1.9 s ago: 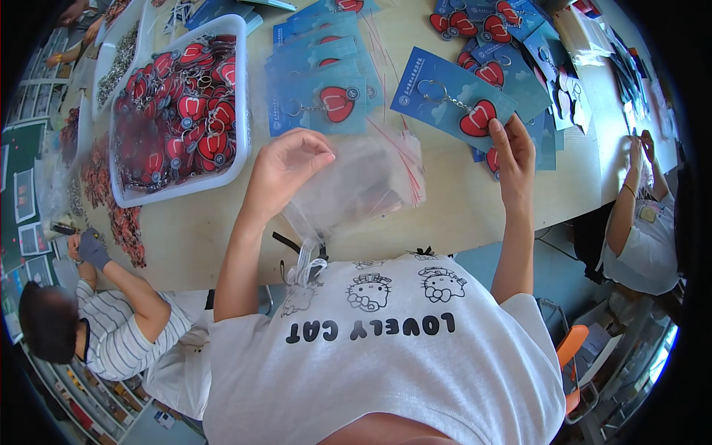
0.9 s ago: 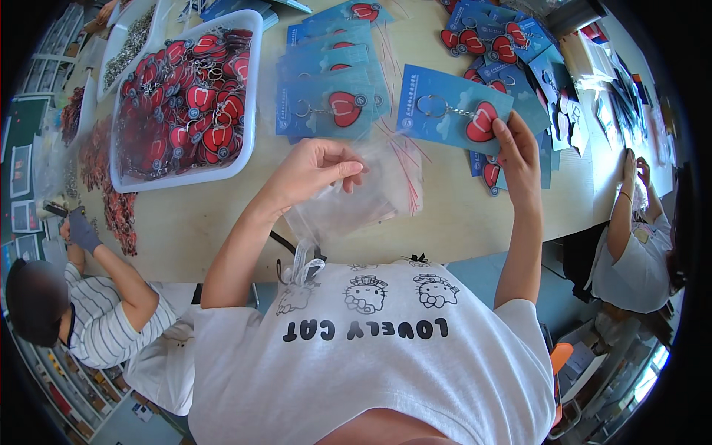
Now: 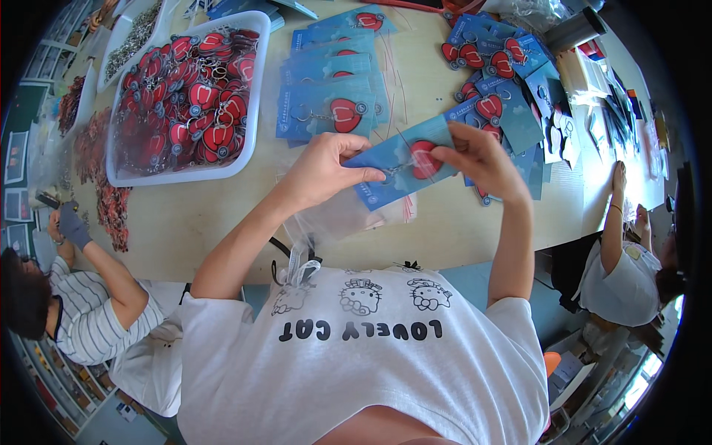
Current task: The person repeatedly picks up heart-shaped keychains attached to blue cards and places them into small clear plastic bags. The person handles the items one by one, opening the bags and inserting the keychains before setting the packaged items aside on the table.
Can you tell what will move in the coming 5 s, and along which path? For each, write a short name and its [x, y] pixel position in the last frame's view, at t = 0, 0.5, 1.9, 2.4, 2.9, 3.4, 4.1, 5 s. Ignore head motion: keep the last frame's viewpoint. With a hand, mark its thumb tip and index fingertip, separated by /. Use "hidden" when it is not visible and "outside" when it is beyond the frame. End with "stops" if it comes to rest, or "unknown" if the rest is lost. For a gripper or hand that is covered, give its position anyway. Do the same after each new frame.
blue card with heart keychain: [403, 162] [362, 204] [333, 106] stops
small clear plastic bag: [350, 191] [359, 204] [333, 106] stops
blue card with heart keychain: hidden hidden [474, 91] [435, 87] [429, 84] [430, 104] [441, 125] [390, 176]
left hand: [379, 178]/[377, 166] [388, 183]/[388, 171] [487, 70]/[469, 59] [414, 53]/[411, 60] [393, 56]/[400, 60] [372, 145]/[352, 121] [354, 168]/[356, 167] [377, 184]/[378, 175]
right hand: [440, 151]/[439, 138] [416, 176]/[416, 171] [480, 117]/[450, 105] [462, 118]/[474, 106] [469, 138]/[469, 125] [466, 129]/[453, 121] [478, 137]/[469, 122] [418, 168]/[421, 157]

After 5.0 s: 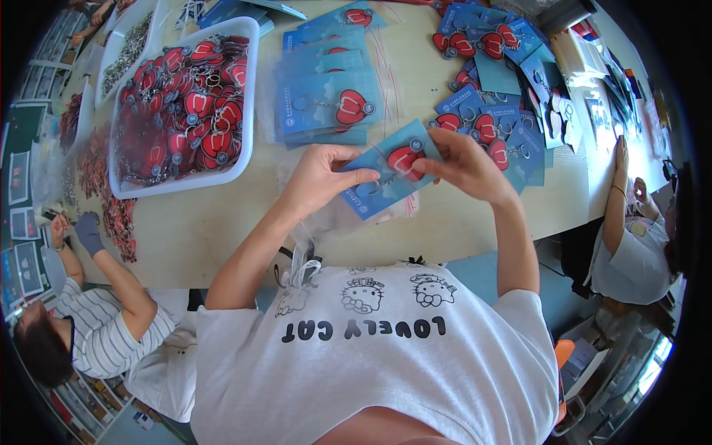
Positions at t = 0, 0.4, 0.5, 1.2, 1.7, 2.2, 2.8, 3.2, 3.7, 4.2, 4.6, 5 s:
blue card with heart keychain: [389, 170] [381, 197] [373, 210] [387, 172] [322, 103] [333, 105] hidden hidden hidden hidden hidden hidden
small clear plastic bag: [356, 195] [373, 199] [369, 212] [387, 172] [322, 103] [333, 105] hidden hidden hidden hidden hidden hidden
stack of bagged keychain cards: [326, 78] [326, 78] [326, 78] [326, 78] [326, 78] [330, 78] [339, 98] [345, 92] [358, 46] [399, 55] [394, 62] [408, 58]
left hand: [377, 179]/[378, 170] [379, 205]/[381, 169] [384, 209]/[391, 172] [384, 181]/[422, 140] [335, 153]/[345, 89] [337, 148]/[349, 92] [344, 142]/[330, 73] [347, 128]/[344, 59] [354, 76]/[280, 17] [358, 68]/[346, 30] [362, 74]/[358, 44] [359, 68]/[362, 40]
right hand: [418, 161]/[420, 149] [411, 177]/[420, 170] [407, 191]/[415, 185] [414, 193]/[410, 186] [437, 98]/[439, 62] [345, 32]/[338, 18] [366, 125]/[329, 71] [370, 115]/[344, 53] [399, 71]/[355, 16] [435, 86]/[424, 11] [426, 92]/[415, 42] [435, 99]/[431, 41]

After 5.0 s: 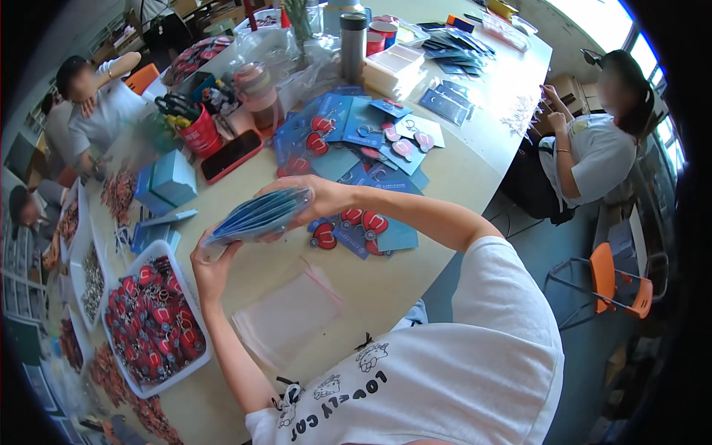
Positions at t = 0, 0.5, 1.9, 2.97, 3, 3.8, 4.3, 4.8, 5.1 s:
stack of bagged keychain cards: [258, 215] [425, 109] hidden hidden hidden hidden hidden hidden hidden
pile of blue keychain cards: [350, 161] [350, 161] [350, 161] [299, 194] [290, 198] [314, 169] [265, 200] [250, 213] [250, 213]
blue card with heart keychain: hidden hidden hidden hidden hidden [385, 116] [385, 116] [387, 116] [356, 165]
left hand: [239, 241]/[228, 222] [395, 111]/[403, 82] [301, 292]/[271, 243] [322, 347]/[289, 309] [321, 347]/[288, 309] [323, 345]/[289, 290] [329, 334]/[307, 293] [325, 332]/[311, 292] [321, 340]/[305, 296]
right hand: [291, 229]/[261, 193] [438, 139]/[440, 100] [450, 59]/[444, 39] [292, 250]/[312, 195] [277, 250]/[298, 196] [400, 157]/[415, 120] [265, 211]/[299, 159] [384, 114]/[398, 92] [358, 177]/[371, 141]

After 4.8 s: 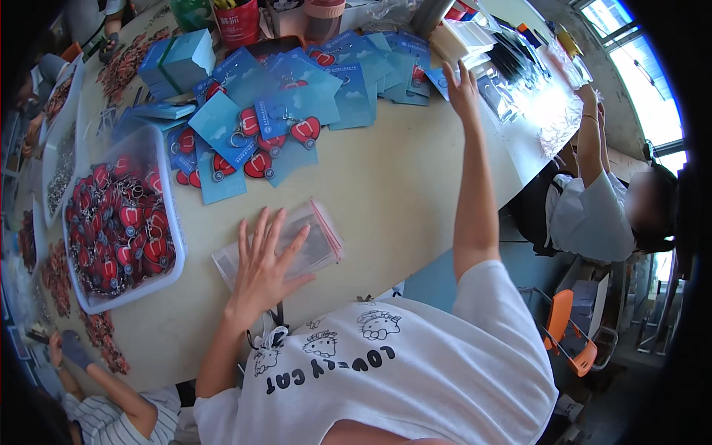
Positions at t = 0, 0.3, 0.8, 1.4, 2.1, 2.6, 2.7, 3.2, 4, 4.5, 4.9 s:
blue card with heart keychain: [445, 81] [396, 112] [399, 125] [356, 175] [294, 174] [341, 158] [340, 160] [344, 156] [324, 197] [299, 226] [282, 239]
left hand: [311, 276]/[312, 227] [304, 283]/[304, 230] [323, 229]/[318, 190] [337, 167]/[332, 162] [279, 173]/[281, 172] [283, 229]/[271, 215] [280, 229]/[269, 218] [265, 226]/[265, 211] [281, 225]/[276, 216] [293, 251]/[286, 216] [299, 236]/[291, 202]
right hand: [442, 77]/[461, 65] [392, 125]/[417, 96] [420, 128]/[427, 123] [389, 190]/[394, 156] [332, 177]/[334, 175] [379, 153]/[380, 167] [377, 155]/[380, 169] [384, 151]/[387, 167] [356, 174]/[364, 179] [322, 200]/[324, 193] [327, 206]/[322, 196]

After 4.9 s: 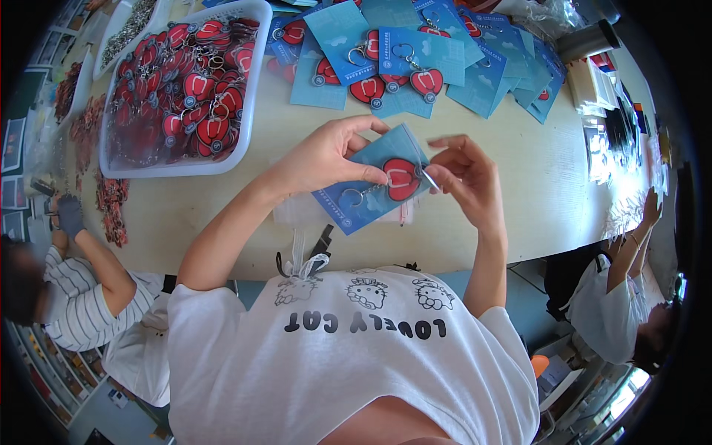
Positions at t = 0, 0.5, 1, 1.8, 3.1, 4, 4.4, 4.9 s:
blue card with heart keychain: [373, 179] [392, 178] [534, 137] stops
small clear plastic bag: [369, 181] [394, 177] [541, 141] stops
blue card with heart keychain: [421, 57] [421, 57] [421, 57] [435, 92] [452, 147] [371, 176] [373, 167] [373, 179]
small clear plastic bag: hidden hidden hidden hidden [354, 178] [371, 177] [375, 168] [374, 180]
left hand: [388, 184]/[393, 144] [419, 176]/[436, 134] [400, 51]/[396, 26] [416, 87]/[417, 74] [376, 157]/[373, 153] [392, 169]/[396, 148] [393, 156]/[394, 127] [388, 189]/[388, 147]
right hand: [429, 168]/[427, 156] [435, 186]/[438, 177] [541, 150]/[563, 146] [485, 102]/[488, 96] [497, 152]/[495, 140] [425, 171]/[425, 170] [421, 170]/[427, 166] [419, 180]/[428, 168]

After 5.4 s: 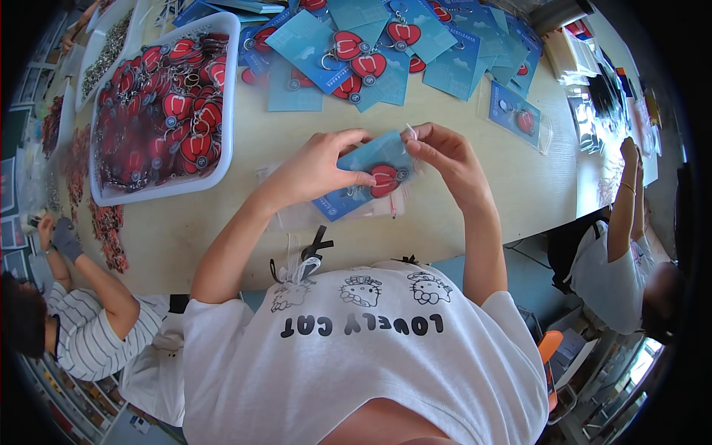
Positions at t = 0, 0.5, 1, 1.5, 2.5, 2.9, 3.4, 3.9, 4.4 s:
blue card with heart keychain: [363, 176] [357, 189] [356, 173] [500, 127] [533, 127] stops
small clear plastic bag: [363, 176] [357, 189] [356, 173] [501, 127] [536, 128] stops
blue card with heart keychain: [310, 51] [310, 51] [310, 51] [310, 51] [380, 106] [350, 175] [353, 204] [381, 180] [478, 116]
left hand: [376, 183]/[371, 150] [367, 195]/[378, 168] [374, 179]/[375, 157] [367, 83]/[351, 51] [364, 73]/[369, 62] [382, 125]/[397, 109] [408, 145]/[407, 131] [397, 178]/[402, 146] [353, 163]/[342, 139]
right hand: [412, 141]/[407, 132] [423, 155]/[410, 128] [410, 154]/[414, 153] [535, 153]/[536, 140] [434, 117]/[415, 78] [410, 175]/[398, 134] [405, 152]/[413, 128] [433, 150]/[435, 145] [509, 141]/[507, 139]

